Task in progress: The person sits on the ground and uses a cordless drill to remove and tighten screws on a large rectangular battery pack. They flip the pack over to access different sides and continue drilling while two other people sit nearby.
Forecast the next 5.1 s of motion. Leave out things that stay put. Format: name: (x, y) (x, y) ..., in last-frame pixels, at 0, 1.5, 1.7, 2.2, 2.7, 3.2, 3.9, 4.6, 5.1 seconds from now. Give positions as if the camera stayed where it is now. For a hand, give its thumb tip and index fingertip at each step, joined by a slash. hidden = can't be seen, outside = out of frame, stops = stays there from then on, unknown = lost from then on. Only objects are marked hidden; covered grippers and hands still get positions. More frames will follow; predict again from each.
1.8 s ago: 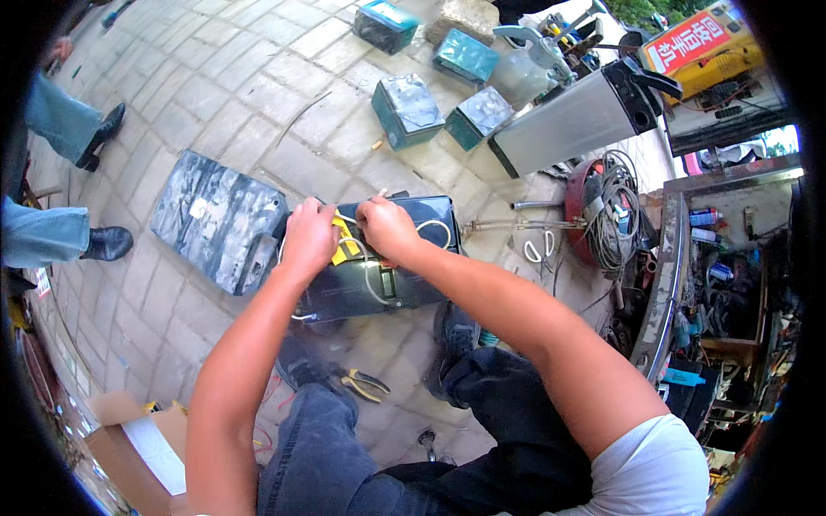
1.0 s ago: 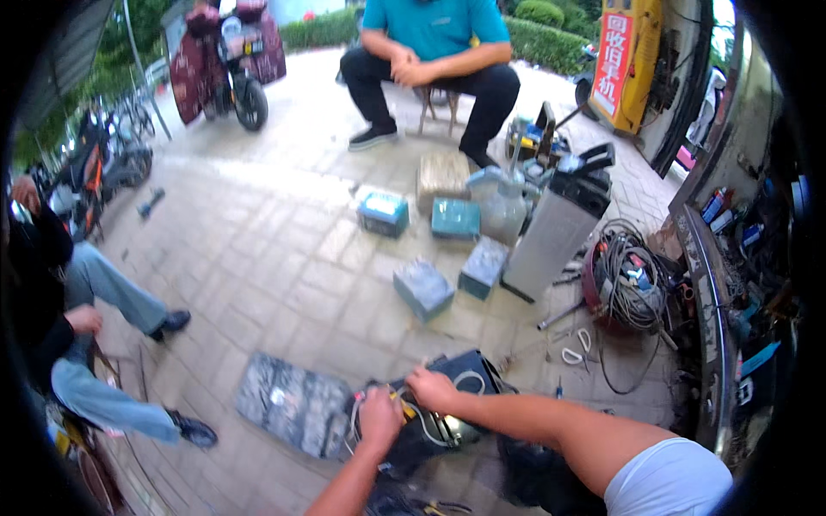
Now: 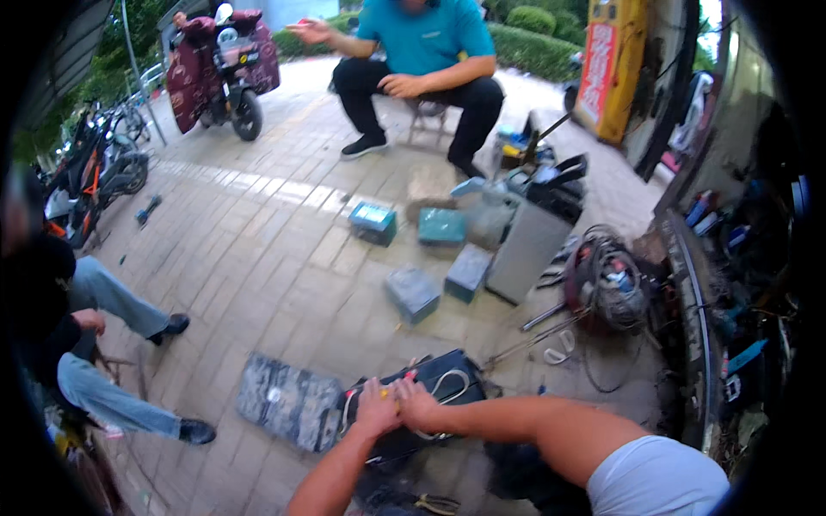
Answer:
dusty grey battery case lid: (290, 402) (290, 402) (290, 402) (287, 401) (278, 398) (372, 360) (417, 400) stops
left hand: (402, 415)/(391, 385) (509, 510)/(505, 478) (410, 492)/(400, 481) (298, 433)/(307, 430) (287, 442)/(285, 435) (309, 406)/(317, 386) (354, 447)/(351, 442) (360, 450)/(354, 434) (353, 436)/(352, 425)
right hand: (400, 413)/(394, 388) (423, 411)/(407, 382) (420, 421)/(403, 389) (421, 419)/(402, 387) (416, 414)/(405, 386) (414, 321)/(420, 322) (495, 396)/(475, 389) (478, 413)/(467, 426) (466, 415)/(467, 430)

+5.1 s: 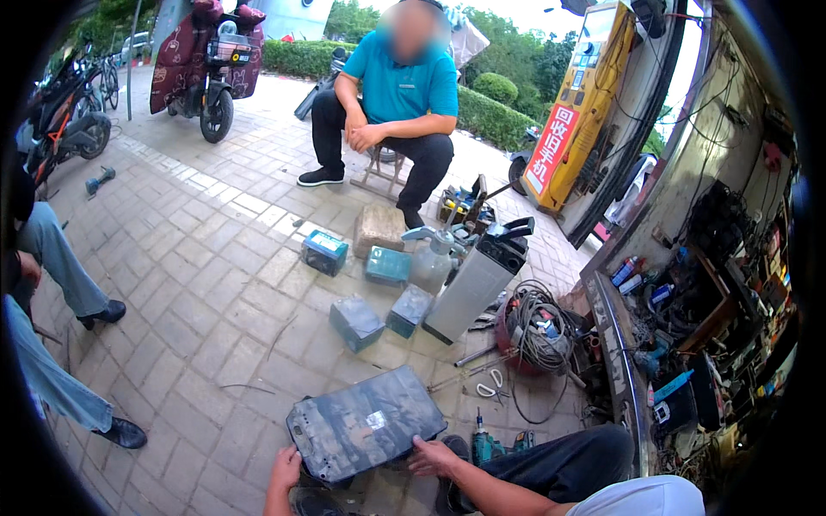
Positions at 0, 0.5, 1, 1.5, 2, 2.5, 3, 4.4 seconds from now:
left hand: (297, 455)/(295, 445) (303, 444)/(305, 441) (316, 452)/(303, 439) (314, 455)/(291, 440) (323, 451)/(298, 443) (317, 461)/(293, 453) (309, 460)/(295, 453) (304, 425)/(284, 418)
right hand: (413, 437)/(412, 453) (437, 409)/(446, 414) (413, 411)/(431, 407) (409, 414)/(420, 410) (422, 412)/(430, 406) (417, 415)/(428, 405) (418, 416)/(430, 404) (400, 369)/(410, 374)

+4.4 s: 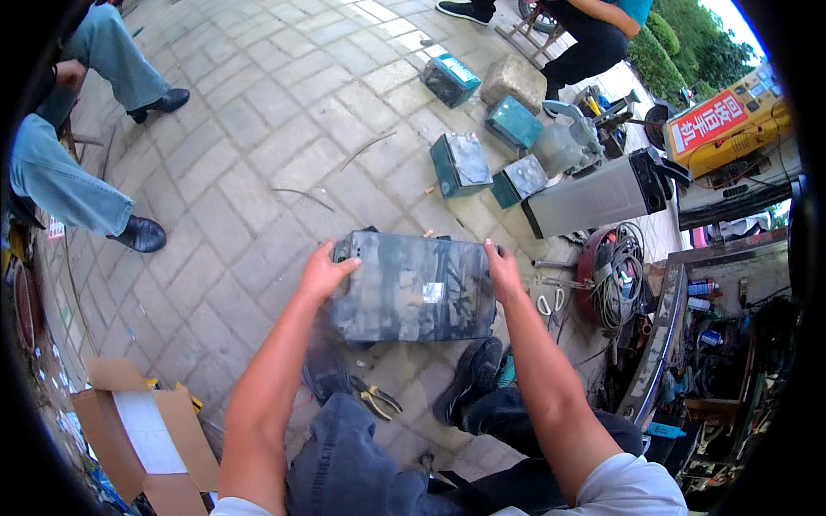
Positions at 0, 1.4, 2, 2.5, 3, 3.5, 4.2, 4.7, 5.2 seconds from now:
dusty grey battery case lid: (414, 288) (422, 292) (422, 286) (421, 285) (419, 285) (422, 282) (422, 288) (437, 298) (437, 298)
left hand: (356, 260)/(336, 244) (366, 276)/(334, 257) (360, 276)/(330, 255) (359, 276)/(330, 254) (352, 292)/(326, 270) (354, 289)/(341, 270) (365, 292)/(334, 278) (337, 273)/(321, 247) (524, 317)/(503, 303)
right hand: (488, 240)/(492, 249) (489, 247)/(491, 254) (410, 318)/(435, 285) (410, 321)/(432, 286) (408, 317)/(429, 285) (407, 315)/(430, 290) (564, 154)/(597, 114) (511, 359)/(505, 311) (626, 449)/(671, 394)

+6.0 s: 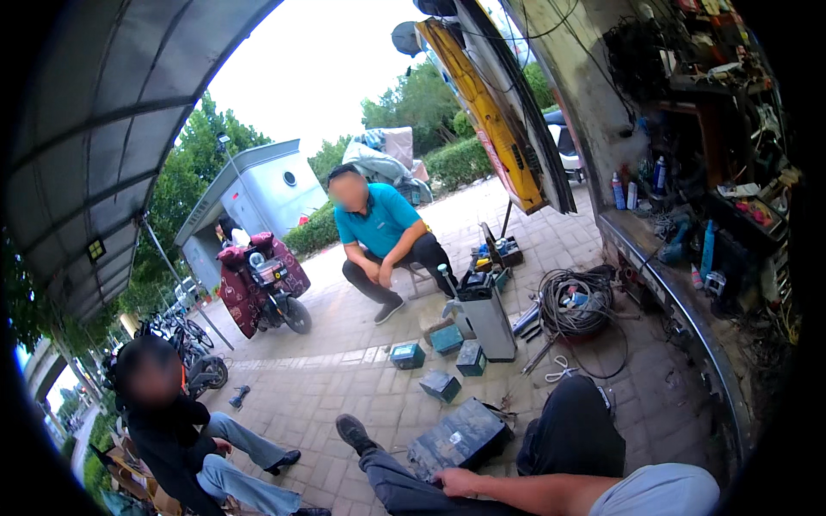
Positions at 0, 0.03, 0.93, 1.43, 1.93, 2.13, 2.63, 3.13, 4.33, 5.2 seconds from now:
left hand: outside outside outside outside outside (438, 499)/(438, 489) (523, 487)/(520, 473) (491, 486)/(487, 479) (467, 486)/(484, 459) (446, 471)/(485, 444)
right hand: (446, 490)/(433, 480) (449, 490)/(435, 480) (452, 502)/(433, 485) outside/(448, 500) (472, 500)/(452, 482) (516, 442)/(501, 417) (590, 444)/(580, 430) (545, 445)/(537, 431) (512, 457)/(501, 446) (489, 456)/(481, 447)

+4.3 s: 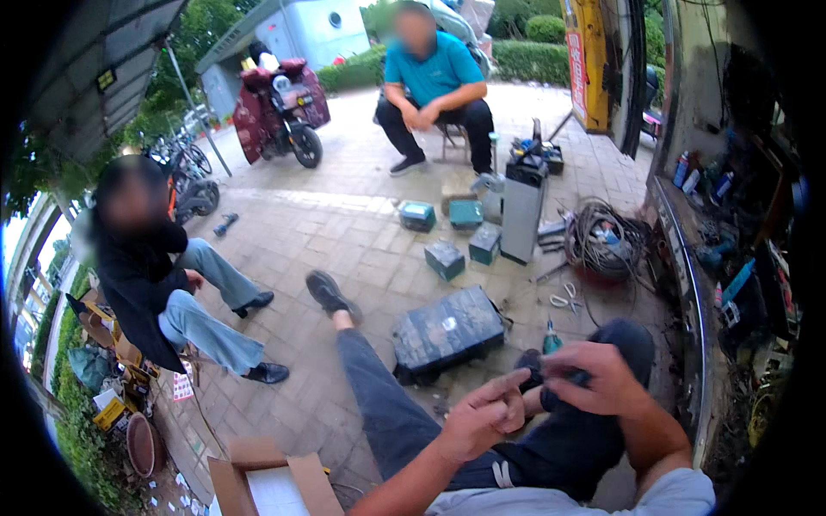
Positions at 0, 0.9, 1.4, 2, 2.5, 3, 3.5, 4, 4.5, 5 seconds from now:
left hand: (498, 402)/(524, 371) (477, 375)/(527, 351) (484, 379)/(538, 357) (444, 335)/(446, 331) (435, 378)/(435, 367) (416, 356)/(419, 353) (398, 361)/(403, 356) (410, 345)/(407, 342) (425, 294)/(403, 277) (424, 306)/(432, 295)
right hand: (561, 380)/(554, 361) (528, 369)/(522, 353) (538, 372)/(537, 361) (536, 254)/(527, 211) (497, 327)/(497, 317) (485, 333)/(484, 326) (490, 341)/(488, 330) (443, 255)/(431, 266) (416, 230)/(423, 223) (424, 295)/(424, 291)

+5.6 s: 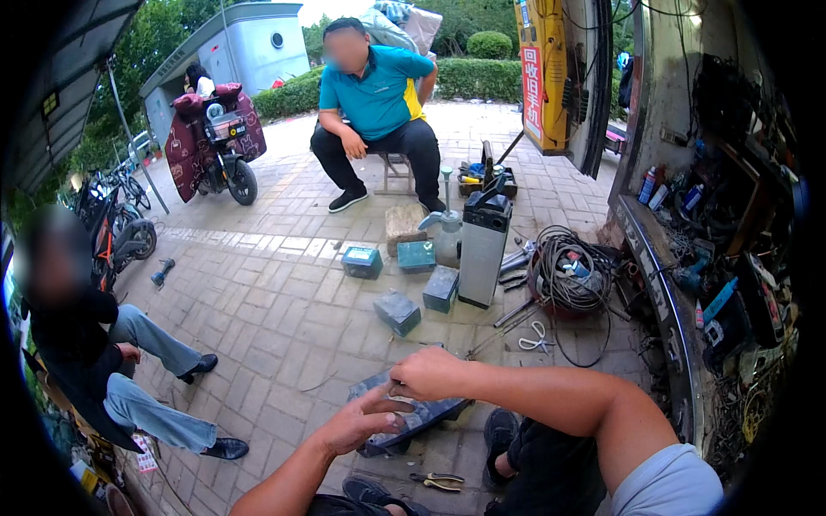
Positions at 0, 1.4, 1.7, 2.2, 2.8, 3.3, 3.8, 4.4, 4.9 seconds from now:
dusty grey battery case lid: (413, 410) (413, 410) (413, 410) (413, 410) (413, 410) (399, 395) stops
teal cordless drill: (529, 401) (529, 401) (529, 401) (529, 401) (521, 372) (463, 372) (329, 403) (306, 385) (282, 388)
left hand: (396, 418)/(403, 388) (378, 396)/(386, 391) (368, 416)/(372, 410) (363, 430)/(365, 427) (329, 435)/(329, 438) (371, 441)/(369, 437) (383, 443)/(373, 437) (383, 416)/(358, 417) (384, 416)/(363, 420)
right hand: (399, 392)/(405, 384) (428, 392)/(426, 376) (487, 326)/(489, 316) (564, 411)/(580, 391) (558, 410)/(552, 392) (552, 388)/(551, 373) (437, 427)/(433, 419) (392, 392)/(389, 381) (387, 392)/(390, 381)

